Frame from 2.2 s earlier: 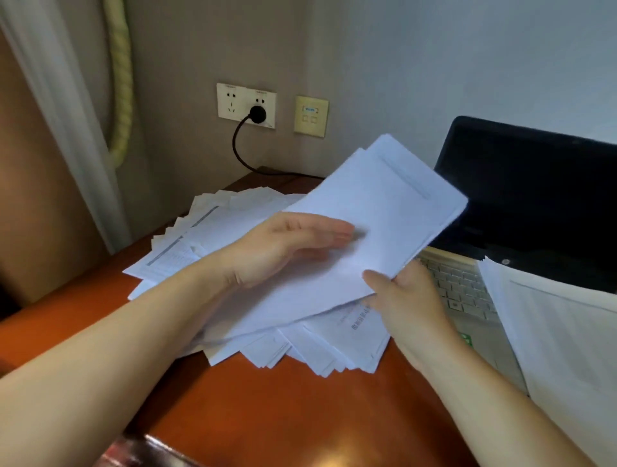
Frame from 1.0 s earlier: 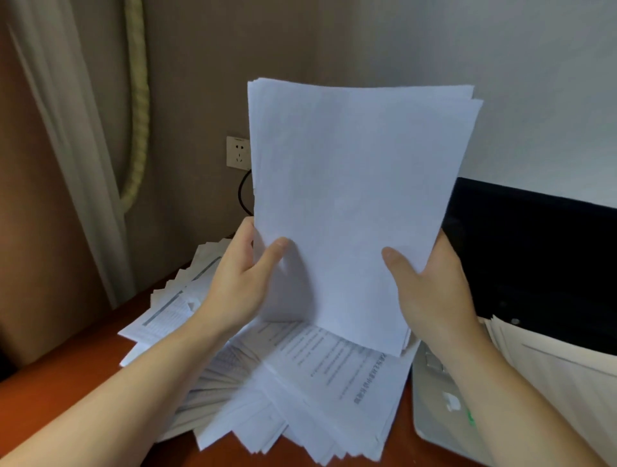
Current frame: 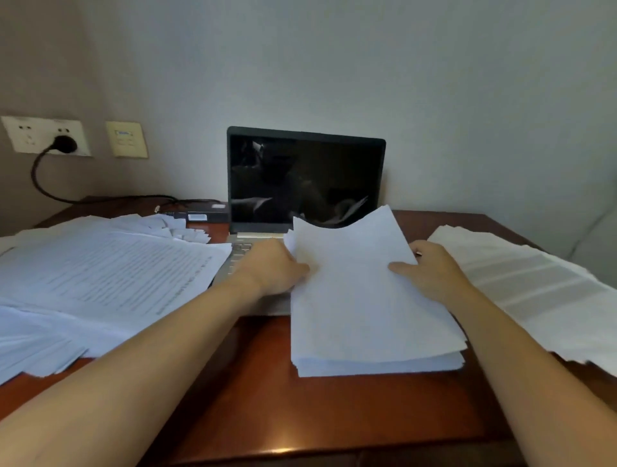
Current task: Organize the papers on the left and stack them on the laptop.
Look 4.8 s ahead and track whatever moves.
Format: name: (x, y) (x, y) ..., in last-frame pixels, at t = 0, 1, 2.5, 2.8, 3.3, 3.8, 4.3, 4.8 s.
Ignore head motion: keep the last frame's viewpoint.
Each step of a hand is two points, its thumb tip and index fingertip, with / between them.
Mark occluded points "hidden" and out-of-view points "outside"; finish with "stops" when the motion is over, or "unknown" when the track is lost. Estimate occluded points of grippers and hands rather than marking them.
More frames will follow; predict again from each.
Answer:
bundle of sheets with printed text page: (116, 274) (116, 274) (117, 257) (104, 253) (106, 255) (99, 253) (91, 254) (91, 254)
left hand: (305, 266)/(295, 275) (124, 291)/(128, 286) (147, 245)/(139, 245) (161, 257)/(169, 258) (150, 244)/(142, 254) (164, 252)/(177, 243) (155, 252)/(153, 253) (156, 250)/(150, 252)
right hand: (391, 265)/(401, 261) (174, 316)/(164, 309) (200, 254)/(198, 252) (194, 248)/(201, 239) (195, 262)/(196, 255) (199, 248)/(207, 256) (161, 287)/(159, 276) (211, 284)/(187, 286)

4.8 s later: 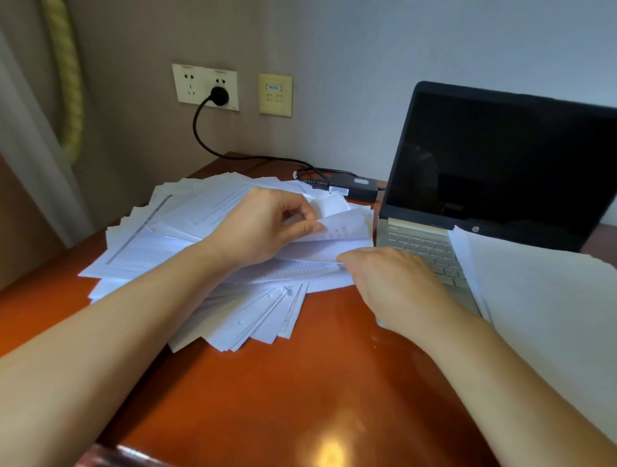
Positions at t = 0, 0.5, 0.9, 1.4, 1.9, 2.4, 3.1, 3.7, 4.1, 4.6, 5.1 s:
bundle of sheets with printed text page: (265, 221) (266, 224) (266, 225) (268, 228) (278, 227) (326, 224) (315, 105) (319, 151) (432, 215) (563, 323) (543, 317)
left hand: (320, 228)/(312, 228) (323, 234)/(319, 232) (321, 237)/(319, 238) (329, 238)/(327, 236) (321, 233)/(329, 175) (305, 203)/(305, 171) (219, 105)/(230, 128) (245, 145)/(264, 152) (357, 197)/(376, 195) (514, 294)/(481, 315) (493, 282)/(460, 295)
right hand: (378, 282)/(353, 279) (345, 253)/(350, 257) (352, 254)/(353, 257) (360, 244)/(363, 244) (354, 230)/(379, 227) (364, 247)/(361, 221) (371, 128)/(365, 126) (366, 159)/(369, 133) (518, 207)/(511, 202) outside (605, 309)/(607, 291)

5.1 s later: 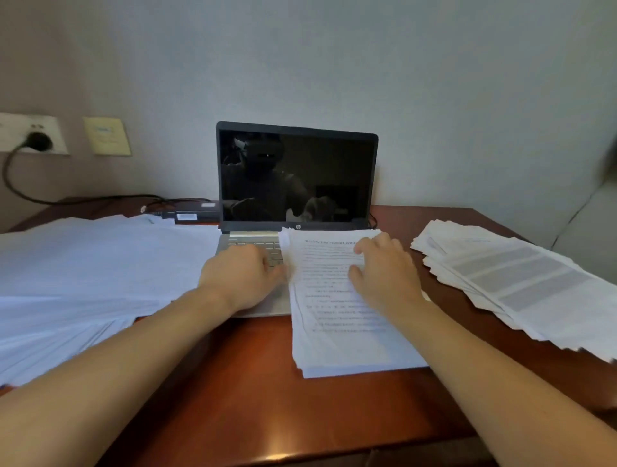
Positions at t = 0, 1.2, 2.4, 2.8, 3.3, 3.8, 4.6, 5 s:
bundle of plain white sheets: (111, 262) (51, 260) (44, 257) (41, 254) (33, 253) (37, 258) (17, 260) (20, 263)
left hand: (287, 262)/(268, 278) (134, 287)/(145, 264) (127, 294)/(140, 264) (89, 257)/(102, 253) (105, 256)/(127, 223) (126, 286)/(140, 265) (111, 261)/(112, 261) (110, 264)/(114, 261)
right hand: (355, 261)/(359, 250) (144, 293)/(130, 246) (140, 301)/(130, 269) (150, 290)/(151, 255) (157, 270)/(165, 256) (178, 271)/(156, 261) (150, 296)/(142, 294) (169, 285)/(163, 288)

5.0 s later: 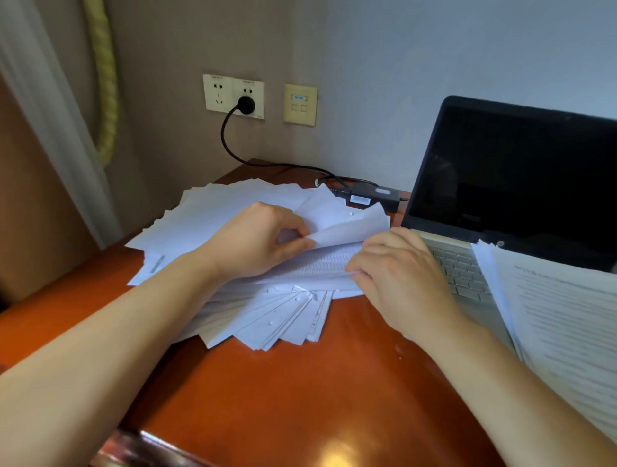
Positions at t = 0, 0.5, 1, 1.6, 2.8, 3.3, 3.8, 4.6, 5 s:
bundle of plain white sheets: (260, 226) (266, 227) (268, 229) (293, 224) (332, 191) (333, 176) (334, 184) (539, 311) (525, 334)
left hand: (314, 241)/(313, 237) (315, 247)/(314, 244) (318, 248)/(319, 247) (324, 229)/(329, 176) (259, 155)/(251, 161) (262, 161)/(258, 125) (261, 162)/(264, 177) (530, 288)/(509, 309) (572, 315)/(519, 297)
right hand: (359, 278)/(356, 281) (359, 265)/(356, 279) (368, 270)/(372, 274) (346, 231)/(366, 228) (384, 162)/(390, 140) (364, 161)/(382, 128) (364, 172)/(374, 144) outside outside

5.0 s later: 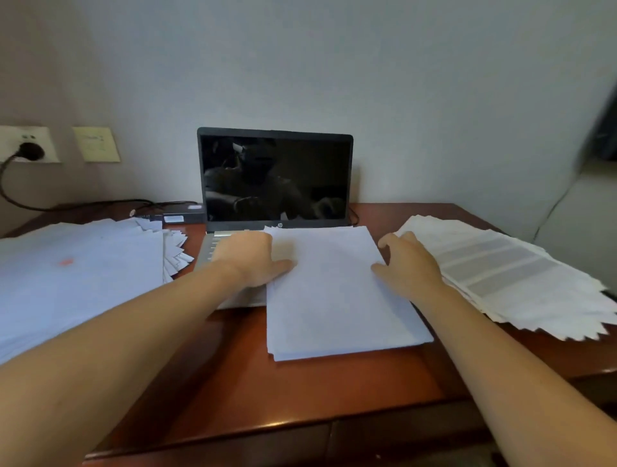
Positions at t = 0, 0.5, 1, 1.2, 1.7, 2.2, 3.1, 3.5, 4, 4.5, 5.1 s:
bundle of plain white sheets: (333, 284) (347, 268) stops
bundle of sheets with red stamp: (58, 272) (58, 272) (43, 265) (48, 259) (38, 256) (29, 260) (60, 253) (61, 257) (59, 263) (63, 262) (75, 254)
left hand: (294, 257)/(266, 256) (128, 287)/(125, 270) (113, 298)/(125, 261) (114, 284)/(127, 270) (94, 259)/(109, 265) (90, 262)/(113, 242) (112, 283)/(124, 270) (98, 268)/(100, 277) (84, 262)/(87, 269) (82, 259)/(90, 255) (86, 236)/(90, 241)
right hand: (377, 264)/(381, 247) (229, 256)/(226, 242) (128, 287)/(112, 253) (132, 289)/(117, 246) (141, 259)/(148, 244) (148, 256)/(150, 256) (153, 269)/(153, 261) (160, 259)/(165, 256) (152, 262)/(153, 240) (154, 254)/(161, 262) (101, 261)/(122, 244)

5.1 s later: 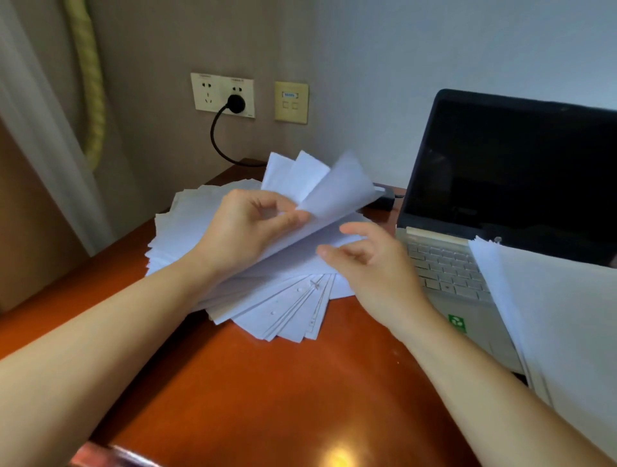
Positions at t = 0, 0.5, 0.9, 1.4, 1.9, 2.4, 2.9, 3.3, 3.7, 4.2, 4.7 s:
bundle of sheets with red stamp: (275, 221) (339, 200) (336, 174) (337, 161) (403, 205) (560, 335) (575, 326) stops
few loose white sheets: hidden (242, 223) (242, 223) (242, 223) (242, 223) (242, 223) (242, 223) (261, 232) (256, 229) (264, 223) (263, 219)
left hand: (307, 211)/(306, 217) (297, 165)/(278, 136) (269, 152)/(276, 163) (272, 147)/(274, 135) (339, 182)/(357, 185) (555, 307)/(521, 332) (426, 256)/(399, 246) (327, 249)/(319, 238) (297, 216)/(277, 241) (304, 228)/(315, 229) (308, 227)/(311, 226)
right hand: (319, 246)/(335, 227) (365, 211)/(364, 197) (384, 148)/(387, 131) (373, 162)/(388, 132) (473, 188)/(463, 173) outside (533, 297)/(520, 283) (365, 271)/(350, 265) (345, 252)/(355, 230) (358, 252)/(331, 231) (344, 246)/(333, 210)

